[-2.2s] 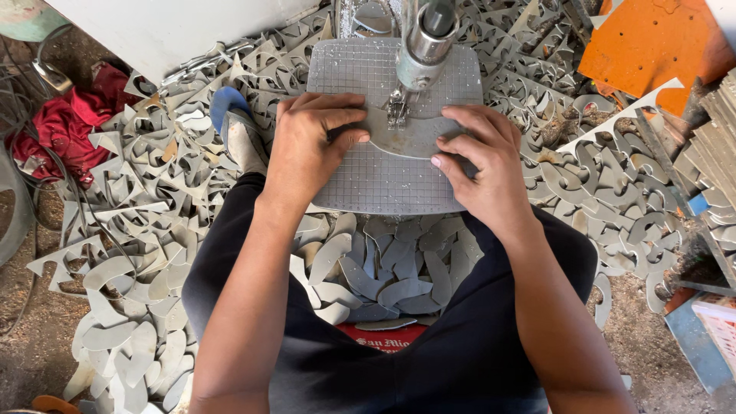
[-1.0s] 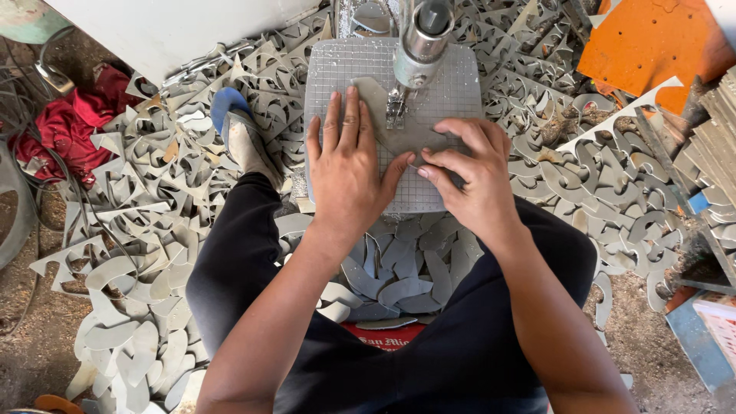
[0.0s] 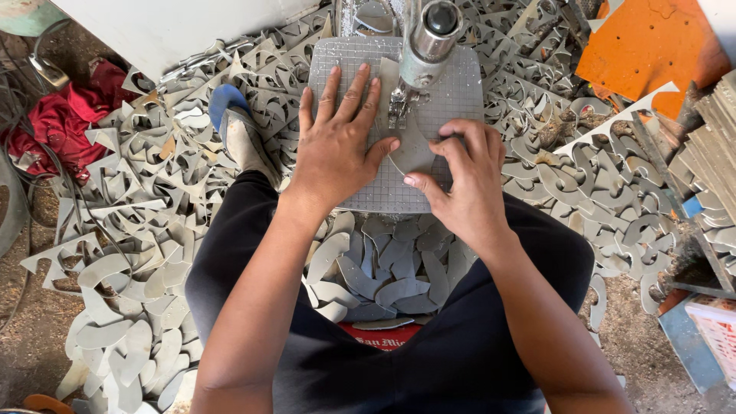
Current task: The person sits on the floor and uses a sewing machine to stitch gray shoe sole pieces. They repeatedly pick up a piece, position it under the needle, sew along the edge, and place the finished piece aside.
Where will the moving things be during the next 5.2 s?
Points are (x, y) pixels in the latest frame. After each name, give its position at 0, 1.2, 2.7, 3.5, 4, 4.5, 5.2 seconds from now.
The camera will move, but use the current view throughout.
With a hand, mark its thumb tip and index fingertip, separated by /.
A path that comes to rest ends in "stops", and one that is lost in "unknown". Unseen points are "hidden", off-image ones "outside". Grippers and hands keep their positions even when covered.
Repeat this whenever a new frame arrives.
gray curved sole piece: (401, 133) (399, 131) (405, 117) (414, 108) (417, 105) (418, 101) (423, 95)
left hand: (398, 142)/(375, 80) (398, 154)/(388, 88) (394, 163)/(382, 105) (382, 151)/(381, 99) (383, 147)/(377, 99) (381, 143)/(374, 100) (382, 136)/(381, 98)
right hand: (407, 181)/(435, 151) (394, 179)/(425, 156) (417, 155)/(420, 124) (417, 156)/(422, 121) (417, 154)/(423, 118) stops

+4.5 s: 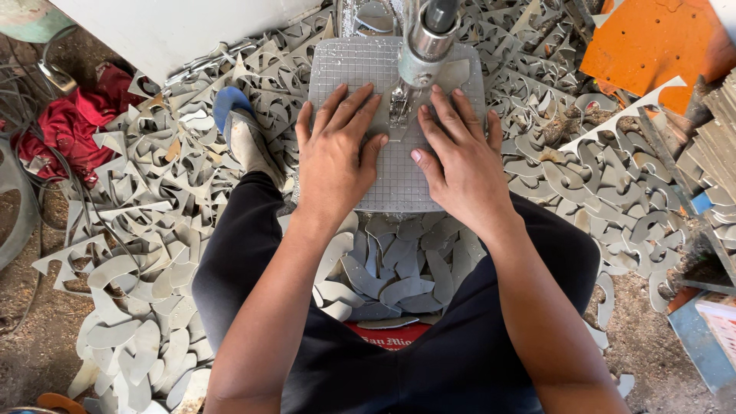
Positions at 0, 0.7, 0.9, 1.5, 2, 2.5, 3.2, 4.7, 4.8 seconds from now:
gray curved sole piece: (419, 100) (423, 94) (423, 93) (424, 92) (427, 90) (427, 86) (368, 69) hidden hidden
left hand: (382, 142)/(375, 99) (383, 135)/(381, 97) (384, 132)/(382, 96) (380, 129)/(379, 97) (381, 125)/(380, 92) (381, 120)/(381, 89) (365, 130)/(346, 110) (399, 332)/(411, 311) (397, 322)/(400, 304)
right hand: (417, 152)/(424, 114) (418, 150)/(426, 112) (418, 150)/(428, 112) (416, 153)/(427, 112) (416, 152)/(427, 111) (417, 148)/(427, 108) (434, 155)/(438, 145) (520, 222)/(512, 191) (485, 226)/(486, 216)

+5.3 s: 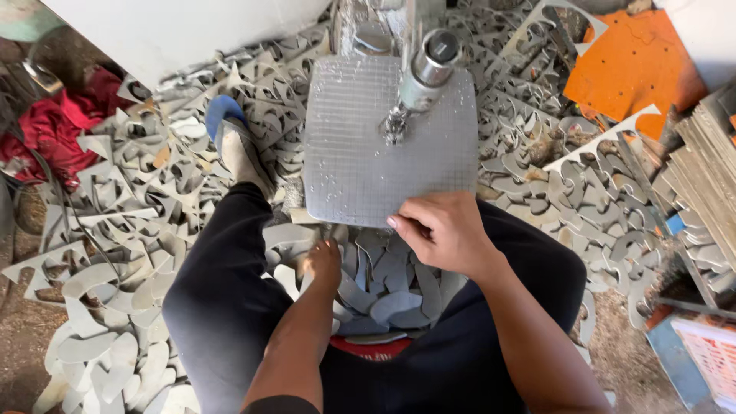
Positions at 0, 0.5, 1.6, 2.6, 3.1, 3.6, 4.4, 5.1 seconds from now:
gray curved sole piece: (315, 262) (394, 297) (455, 199) (411, 170) (412, 162) (410, 160) stops
left hand: (333, 251)/(323, 220) (401, 282)/(402, 271) (455, 290)/(439, 194) (386, 188)/(378, 156) (385, 180)/(379, 156) (389, 178)/(380, 156) (387, 175)/(380, 150) (378, 166)/(371, 136)
right hand: (391, 218)/(409, 226) (434, 194)/(432, 205) (459, 228)/(459, 205) (414, 190)/(426, 154) (418, 178)/(426, 149) (419, 177)/(425, 145) (416, 175)/(425, 144) (424, 172)/(427, 142)

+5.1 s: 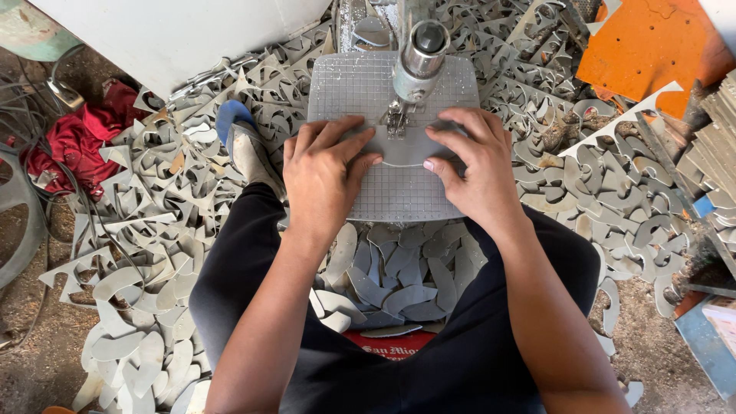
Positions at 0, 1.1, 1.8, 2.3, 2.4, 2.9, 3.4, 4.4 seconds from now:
left hand: (379, 162)/(370, 131) (404, 158)/(362, 110) (408, 161)/(361, 115) (408, 159)/(365, 107) (406, 158)/(366, 106) (397, 155)/(376, 96) (408, 163)/(374, 109) (398, 162)/(388, 98)
right hand: (427, 165)/(429, 134) (412, 177)/(435, 140) (433, 176)/(437, 136) (429, 175)/(440, 137) (427, 176)/(441, 139) (417, 180)/(438, 148) (408, 180)/(436, 150) (400, 189)/(426, 161)

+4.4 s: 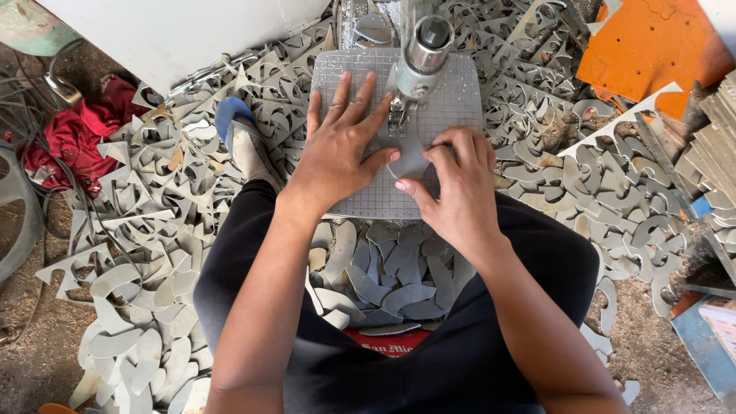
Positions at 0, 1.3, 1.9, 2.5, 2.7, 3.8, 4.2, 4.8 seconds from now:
gray curved sole piece: (403, 137) (403, 134) (402, 133) (406, 128) (405, 126) (411, 117) (412, 115) (415, 110)
left hand: (399, 159)/(389, 95) (397, 158)/(387, 103) (394, 146)/(392, 98) (395, 177)/(379, 122) (393, 175)/(379, 120) (385, 164)/(382, 113) (383, 162)/(380, 112) (380, 156)/(381, 109)
right hand: (401, 186)/(427, 159) (383, 174)/(417, 152) (401, 173)/(421, 124) (427, 156)/(421, 125) stops

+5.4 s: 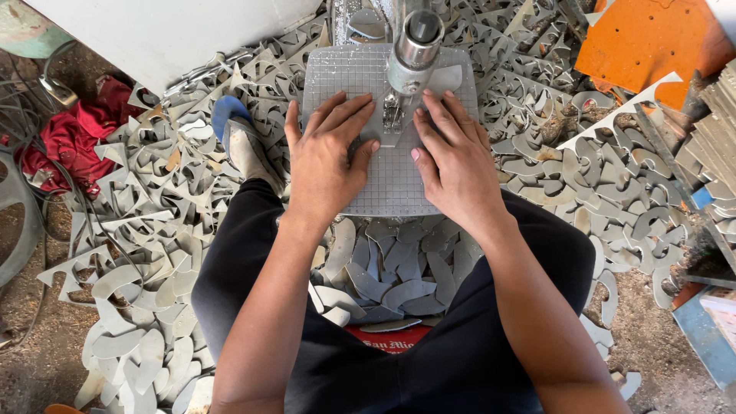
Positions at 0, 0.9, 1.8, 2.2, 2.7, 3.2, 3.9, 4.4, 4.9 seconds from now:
gray curved sole piece: (412, 101) (414, 98) (419, 93) (421, 91) (428, 83) (390, 60) (387, 182) (447, 191) (557, 176)
small gray cutout piece: hidden hidden hidden hidden hidden hidden (339, 123) (334, 168) hidden
left hand: (374, 148)/(373, 105) (376, 142)/(371, 105) (375, 134)/(371, 101) (375, 130)/(372, 100) (374, 126)/(375, 95) (374, 104)/(364, 81) (387, 176)/(371, 177) (359, 163)/(350, 143) (308, 210)/(296, 201)
right hand: (419, 151)/(419, 116) (418, 147)/(421, 113) (419, 149)/(423, 115) (419, 149)/(425, 114) (418, 149)/(424, 113) (422, 141)/(429, 108) (494, 121)/(515, 98) (476, 215)/(471, 183) (421, 284)/(427, 277)

